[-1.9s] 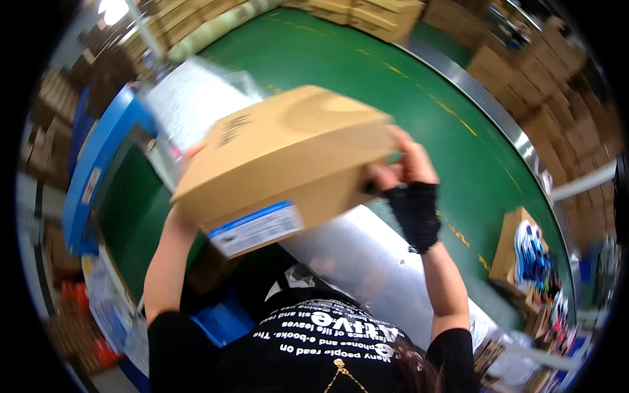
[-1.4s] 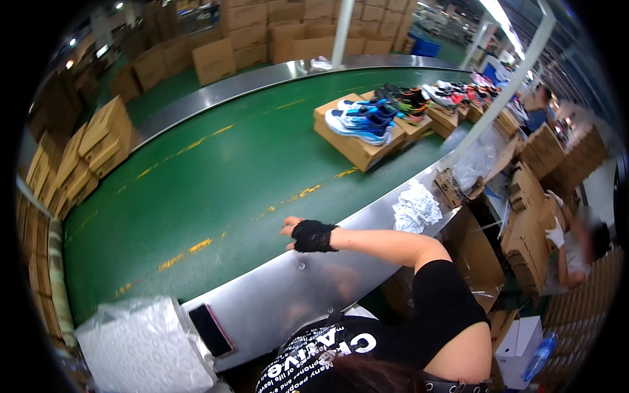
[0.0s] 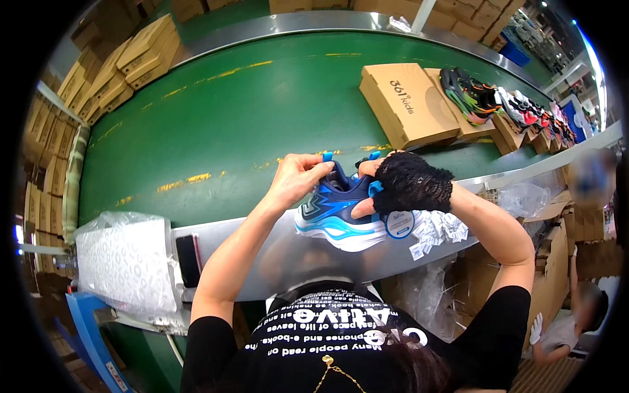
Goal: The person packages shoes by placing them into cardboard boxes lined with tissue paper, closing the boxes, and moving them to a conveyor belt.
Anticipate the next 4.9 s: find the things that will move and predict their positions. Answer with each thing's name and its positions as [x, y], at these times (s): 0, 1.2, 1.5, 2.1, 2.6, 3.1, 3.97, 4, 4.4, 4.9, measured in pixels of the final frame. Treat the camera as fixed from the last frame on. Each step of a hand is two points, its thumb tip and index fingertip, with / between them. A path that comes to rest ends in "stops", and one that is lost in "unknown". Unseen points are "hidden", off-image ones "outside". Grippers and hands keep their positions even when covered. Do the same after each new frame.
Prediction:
brown cardboard shoebox: [408, 104] [364, 112] [318, 146] stops
blue and white sneaker: [339, 216] [312, 259] [312, 259] [312, 259] [312, 259] [312, 259] [312, 259] [312, 259] [296, 256] [266, 165]
blue and white sneaker: [362, 177] [325, 224] stops
patterned white tissue sheet: hidden hidden hidden hidden hidden [132, 252] [337, 135] [330, 137] [334, 142] [300, 134]
small white desiccant packet: hidden hidden hidden [407, 238] [304, 168] [278, 168] hidden hidden hidden hidden
left hand: [331, 165]/[331, 169] [357, 183]/[348, 156] [287, 207]/[280, 201] [229, 186]/[229, 178] [166, 264]/[161, 259] [124, 222]/[124, 214] [209, 168]/[202, 180] [209, 167]/[209, 177] [233, 174]/[235, 173] [235, 166]/[240, 161]
right hand: [362, 216]/[372, 185] [371, 130]/[371, 105] [432, 166]/[436, 158] [400, 243]/[401, 235] [293, 189]/[296, 162] [257, 218]/[264, 183] [451, 156]/[474, 140] [436, 166]/[456, 150] [324, 267]/[335, 263] [257, 180]/[267, 173]

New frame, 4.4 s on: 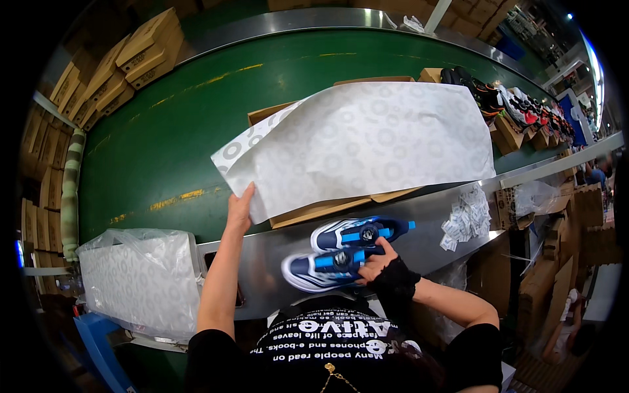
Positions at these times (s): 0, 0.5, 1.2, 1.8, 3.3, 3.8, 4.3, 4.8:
brown cardboard shoebox: [329, 204] [329, 204] [329, 204] [329, 204] [258, 159] [176, 201] [137, 351] hidden
blue and white sneaker: [329, 268] [285, 172] hidden hidden hidden hidden hidden hidden
blue and white sneaker: [359, 233] [359, 233] [360, 237] [284, 223] hidden hidden hidden hidden
patterned white tissue sheet: [359, 145] [336, 142] [308, 157] [277, 153] hidden hidden hidden hidden
left hand: [249, 184]/[250, 182] [264, 179]/[267, 172] [299, 212]/[290, 193] [260, 260]/[253, 220] [216, 182]/[226, 183] [118, 254]/[141, 229] [150, 380]/[149, 358] [173, 267]/[180, 259]
right hand: [361, 277]/[371, 271] [279, 189]/[287, 181] [379, 251]/[377, 224] [349, 184]/[343, 164] [305, 190]/[279, 180] [333, 202]/[330, 175] [338, 233]/[336, 211] [448, 126]/[458, 114]

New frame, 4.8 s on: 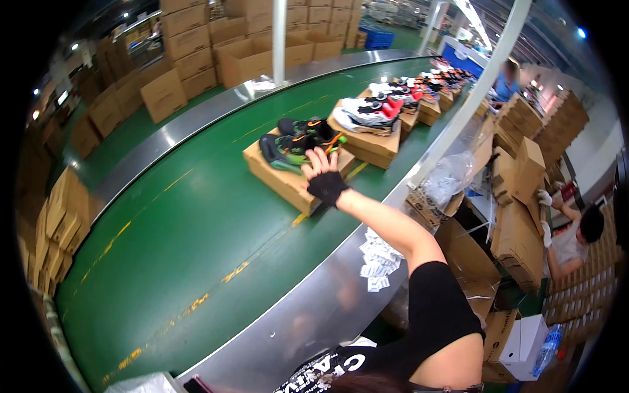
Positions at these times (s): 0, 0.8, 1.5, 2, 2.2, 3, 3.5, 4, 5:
brown cardboard shoebox: [295, 175] [295, 175] [295, 175] [286, 169] [267, 191] [267, 220] stops
black, green and orange sneaker: [293, 154] [271, 260] [280, 345] [294, 344] stops
black, green and orange sneaker: [309, 130] [277, 221] [272, 314] [273, 321] stops
patterned white tissue sheet: hidden hidden hidden hidden hidden hidden hidden outside [192, 258]
small white desiccant packet: hidden hidden hidden hidden hidden [366, 269] [324, 259] [249, 265] hidden
left hand: outside [222, 300]/[212, 287] [253, 303]/[243, 294] [276, 292]/[263, 288] [273, 274]/[251, 253] outside [158, 372]/[159, 356] outside [231, 224]/[233, 222]
right hand: [302, 189]/[304, 172] [304, 264]/[298, 236] [319, 338]/[308, 324] [291, 204]/[287, 190] [285, 232]/[281, 202] [368, 277]/[369, 275] [336, 255]/[335, 255] [268, 225]/[267, 226] [263, 245]/[260, 217]

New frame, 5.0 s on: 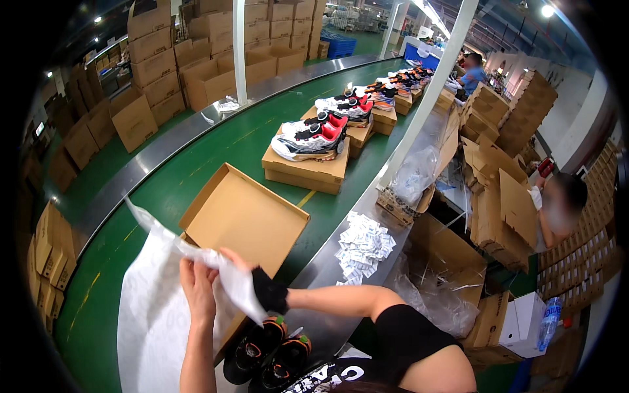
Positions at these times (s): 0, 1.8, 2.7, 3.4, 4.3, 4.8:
brown cardboard shoebox: [236, 241] [236, 241] [236, 241] [236, 241] [189, 297] [181, 302]
black, green and orange sneaker: [254, 350] [254, 350] [252, 343] [179, 337] hidden hidden
patterned white tissue sheet: [167, 300] [194, 262] [189, 282] [189, 282] hidden hidden
left hand: [196, 264]/[198, 261] [170, 323]/[168, 315] [257, 365]/[232, 349] [184, 360]/[167, 347] [160, 345]/[170, 340] [154, 340]/[168, 329]
right hand: [230, 280]/[224, 252] [204, 343]/[204, 341] [272, 326]/[267, 321] [279, 330]/[274, 322] [230, 303]/[214, 300] [211, 299]/[186, 299]

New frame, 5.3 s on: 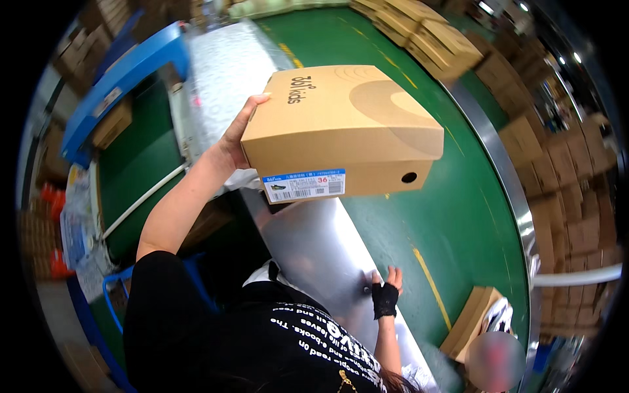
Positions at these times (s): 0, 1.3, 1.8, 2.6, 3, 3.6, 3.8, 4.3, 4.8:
brown cardboard shoebox: [339, 133] [119, 163] stops
brown cardboard shoebox: [472, 322] [472, 322] [472, 322] [472, 322] [472, 322] [471, 317] [461, 307] [448, 281] [441, 246]
white, black and red sneaker: [494, 332] [494, 332] [494, 332] [444, 331] [337, 296] [335, 303] stops
white, black and red sneaker: [504, 337] [504, 337] [504, 337] [469, 341] [381, 294] [374, 302] stops
small white desiccant packet: [385, 341] [385, 341] [385, 341] [385, 341] [385, 341] [385, 341] [385, 341] [380, 350] [417, 346]
left hand: [268, 94]/[296, 111] [316, 176]/[315, 180] [347, 245]/[342, 244] [425, 288]/[426, 281] [386, 304]/[379, 298] [426, 338]/[452, 324] [412, 325]/[429, 312] [441, 290]/[441, 274] [433, 267]/[433, 251]
right hand: [374, 276]/[393, 268] [358, 279]/[376, 272] [467, 347]/[480, 346] [436, 348]/[454, 347] [339, 317]/[353, 318] [474, 342]/[500, 338] [495, 363]/[501, 353] [376, 350]/[388, 345] [413, 343]/[417, 343]

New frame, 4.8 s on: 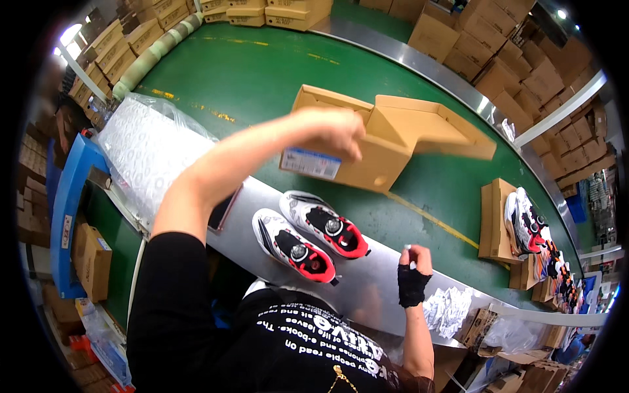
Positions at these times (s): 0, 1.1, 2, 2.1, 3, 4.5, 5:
brown cardboard shoebox: [364, 142] [382, 149] stops
white, black and red sneaker: [324, 224] [324, 224] [324, 224] [324, 224] [324, 224] [324, 224] [310, 180]
patterned white tissue sheet: hidden [157, 153] [375, 181] [389, 180] [384, 171] [342, 141] [338, 139]
small white desiccant packet: [409, 251] [331, 163] hidden hidden hidden hidden hidden
left hand: [356, 161]/[351, 149] [156, 162]/[155, 166] [319, 166]/[317, 135] [297, 156]/[287, 123] [270, 127]/[272, 131] [312, 179]/[312, 157] [284, 197]/[294, 163]
right hand: [406, 250]/[410, 249] [333, 203]/[334, 201] [492, 247]/[501, 249] [492, 265]/[499, 269] [305, 272]/[312, 268] [400, 260]/[405, 257] [343, 215]/[348, 193]

